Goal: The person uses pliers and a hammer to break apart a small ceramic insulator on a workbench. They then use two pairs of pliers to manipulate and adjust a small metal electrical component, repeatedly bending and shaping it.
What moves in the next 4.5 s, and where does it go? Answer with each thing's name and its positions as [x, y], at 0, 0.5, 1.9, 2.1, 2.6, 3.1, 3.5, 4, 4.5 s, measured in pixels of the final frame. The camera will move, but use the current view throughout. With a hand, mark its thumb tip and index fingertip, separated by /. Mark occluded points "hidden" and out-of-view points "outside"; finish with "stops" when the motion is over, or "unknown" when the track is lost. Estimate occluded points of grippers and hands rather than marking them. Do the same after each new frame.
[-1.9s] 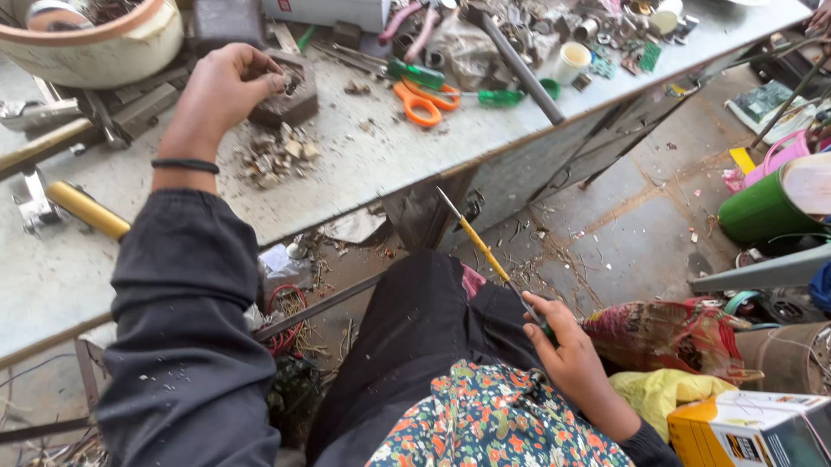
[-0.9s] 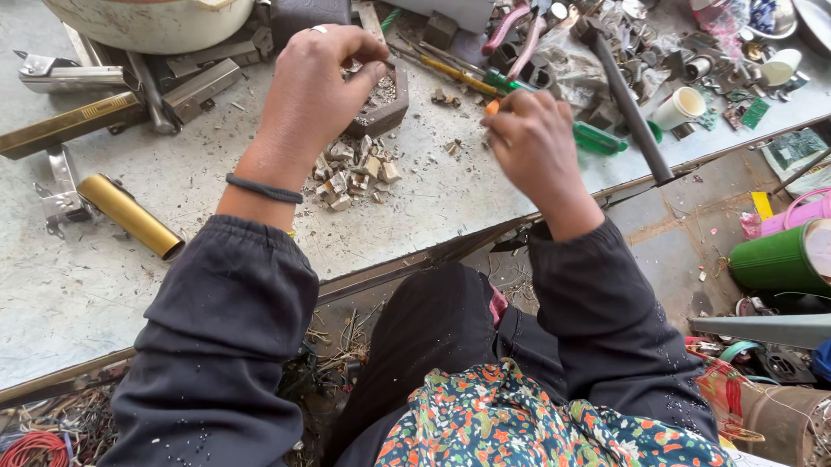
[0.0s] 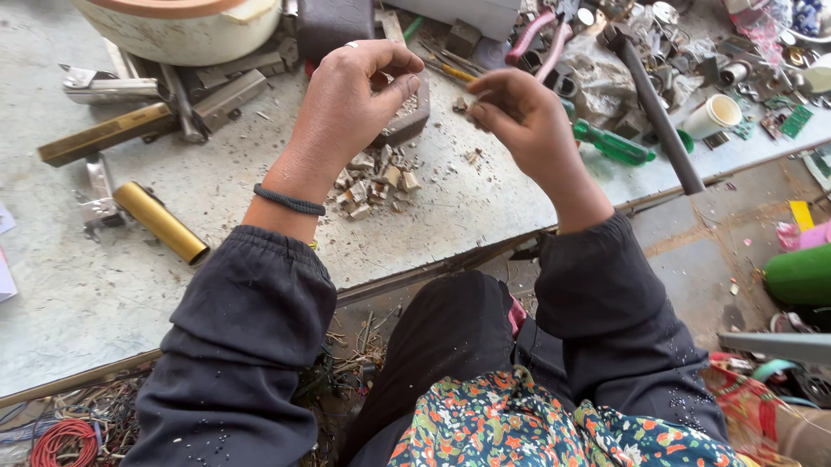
left hand: [416, 79]/[417, 66] [384, 64]/[381, 48] [352, 36]/[358, 26] [417, 87]/[415, 68] [431, 101]/[432, 75] [409, 72]/[411, 50] [395, 73]/[407, 61] [422, 94]/[425, 84] [377, 82]/[397, 38]
right hand: [476, 110]/[473, 88] [390, 60]/[389, 45] [469, 130]/[473, 117] [457, 93]/[458, 82] [452, 81]/[442, 76] [451, 111]/[454, 107] [455, 76]/[452, 59] [443, 96]/[438, 80] [466, 81]/[458, 78]

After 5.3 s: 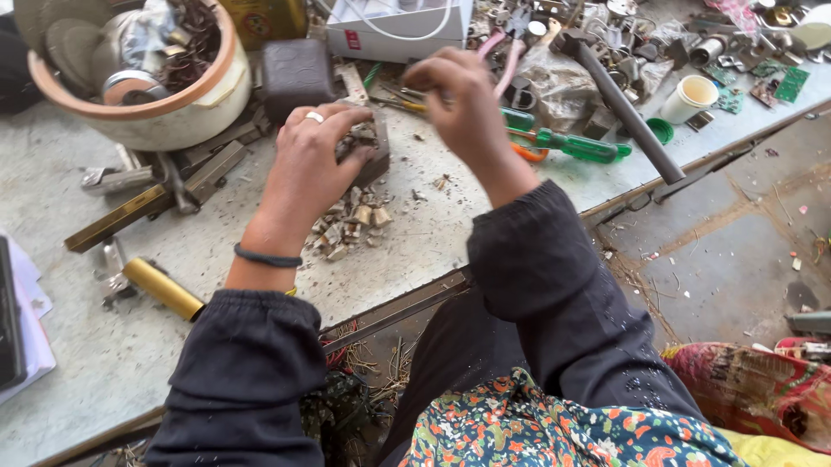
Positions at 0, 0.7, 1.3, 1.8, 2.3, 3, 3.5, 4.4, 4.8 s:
hammer with dark metal handle: [623, 109] [604, 67] [488, 96] [382, 142] [388, 147] [411, 158] [419, 161] [434, 173] [434, 173]
left hand: [371, 153]/[368, 115] [349, 132]/[342, 120] [347, 128]/[341, 120] [346, 130]/[341, 120] [343, 133]/[339, 122] [340, 108]/[333, 84] [302, 90]/[296, 74] [258, 58]/[256, 42] [252, 64]/[252, 48]
right hand: [428, 85]/[409, 84] [603, 73]/[617, 47] [511, 110]/[511, 65] [439, 152]/[427, 106] [440, 153]/[430, 106] [446, 162]/[440, 121] [455, 157]/[445, 120] [426, 80]/[415, 59] [481, 8]/[485, 5]

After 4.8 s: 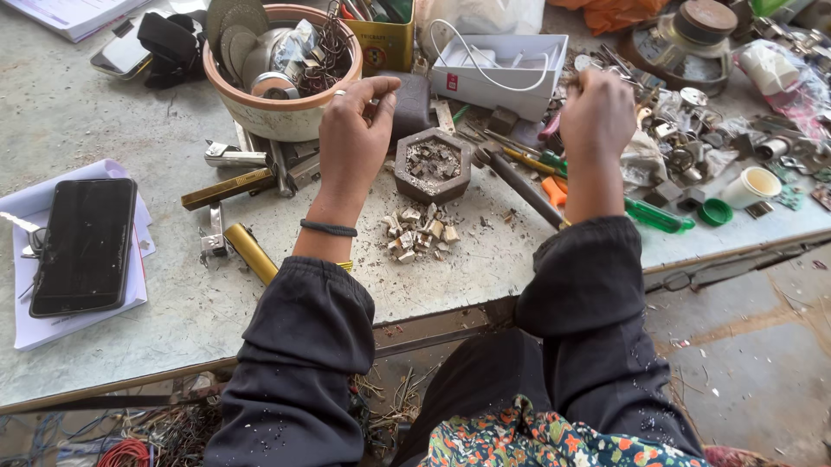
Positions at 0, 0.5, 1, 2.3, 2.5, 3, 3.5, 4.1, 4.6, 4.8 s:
red-handled pliers: [556, 119] [556, 119] [556, 119] [491, 26] [378, 32] [371, 45] [388, 51] [387, 57] stops
left hand: [392, 95]/[395, 84] [400, 107]/[402, 96] [403, 110]/[405, 99] [442, 119]/[434, 88] [388, 91]/[410, 85] [379, 86]/[376, 74] [394, 98]/[383, 88] [390, 105]/[385, 91] stops
right hand: [573, 86]/[577, 85] [574, 133]/[595, 107] [578, 128]/[627, 82] [540, 69]/[651, 19] [426, 91]/[480, 28] [418, 161]/[429, 154] [437, 115]/[436, 103] [439, 147]/[434, 149] [421, 169]/[413, 161] [421, 167]/[417, 158]

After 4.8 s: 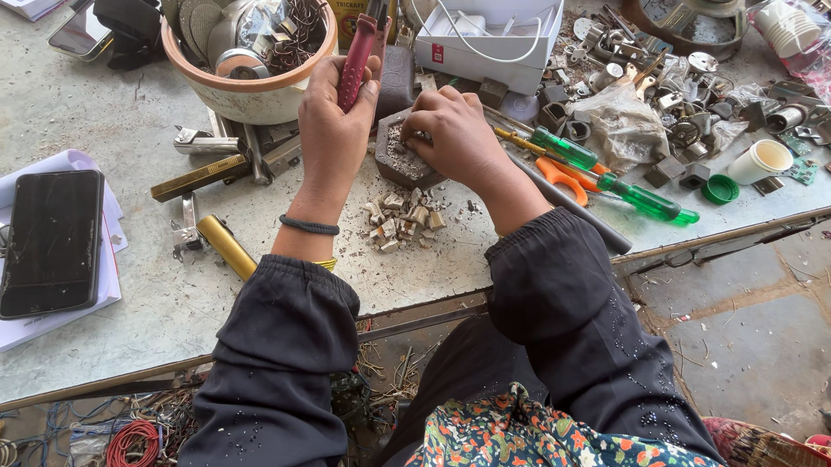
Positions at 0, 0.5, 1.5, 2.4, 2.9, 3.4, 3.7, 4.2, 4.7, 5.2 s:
red-handled pliers: [370, 26] [376, 35] [436, 79] [428, 88] [420, 86] [411, 75] [398, 62] [406, 48] [376, 36] [290, 50]
small metal electrical component: [408, 140] [464, 54] [506, 14] [500, 12] [509, 11] [504, 12] hidden hidden hidden hidden
left hand: [372, 79]/[366, 67] [378, 83]/[373, 75] [393, 134]/[403, 107] [394, 139]/[406, 103] [400, 127]/[388, 81] [389, 113]/[375, 63] [390, 96]/[373, 53] [394, 82]/[377, 37] [381, 69]/[358, 33] [339, 64]/[306, 38]
right hand: [408, 143]/[403, 134] [460, 56]/[462, 49] [517, 26]/[518, 19] [513, 24]/[515, 13] [514, 27]/[523, 6] [510, 47]/[519, 2] [584, 82]/[584, 53] [608, 150]/[607, 142] [592, 155]/[607, 139] [417, 51]/[401, 37]

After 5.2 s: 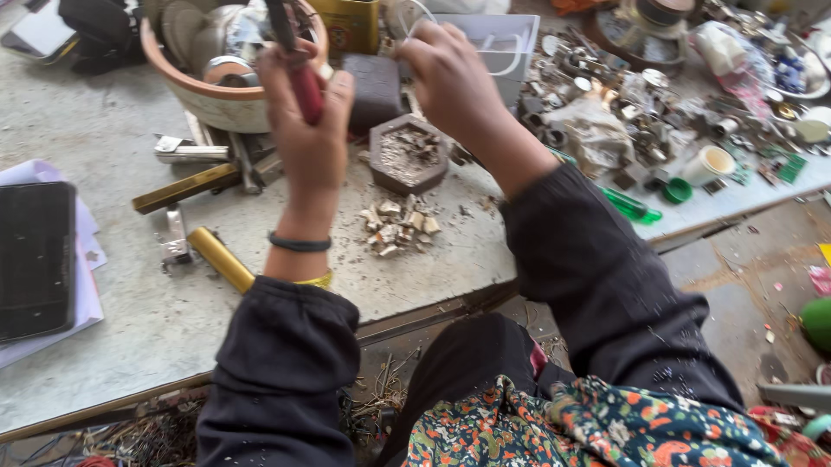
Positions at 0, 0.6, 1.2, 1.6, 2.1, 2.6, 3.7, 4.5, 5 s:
red-handled pliers: [295, 58] [393, 64] [370, 70] [381, 93] [379, 123] [569, 319] [617, 446] [609, 426] [624, 446]
silver pliers: hidden hidden hidden hidden outside outside [619, 451] outside outside
small metal electrical component: hidden hidden hidden hidden hidden hidden [667, 405] [677, 395] [701, 441]
left hand: [345, 76]/[314, 49] [413, 108]/[370, 55] [394, 107]/[354, 60] [385, 119]/[371, 60] [409, 151]/[384, 102] [571, 376]/[596, 341] outside [615, 464]/[621, 417] outside/[631, 421]
right hand: [415, 67]/[400, 53] [320, 16]/[315, 12] outside outside outside outside outside/[584, 448] outside outside

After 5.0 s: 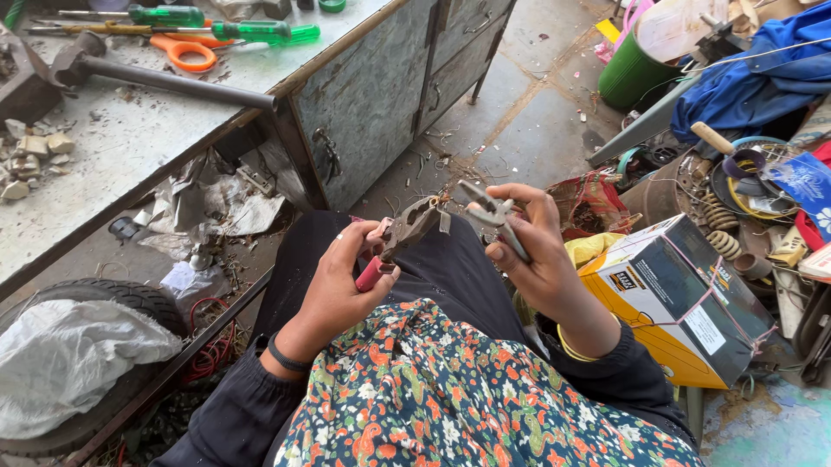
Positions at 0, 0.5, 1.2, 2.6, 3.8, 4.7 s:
red-handled pliers: [388, 250] [390, 255] [395, 255] [397, 263] [407, 281] [399, 263]
silver pliers: [499, 221] [490, 226] [489, 225] [543, 215] [521, 232] [500, 230]
small metal electrical component: [441, 208] [446, 222] [449, 219] [454, 218] [473, 240] [456, 222]
left hand: [392, 272]/[382, 227] [388, 277]/[383, 234] [389, 280]/[386, 231] [400, 291]/[401, 248] [411, 313]/[419, 272] [403, 290]/[404, 241]
right hand: [485, 250]/[476, 212] [481, 257]/[473, 230] [488, 256]/[480, 229] [524, 240]/[527, 214] [505, 257]/[526, 236] [491, 251]/[496, 238]

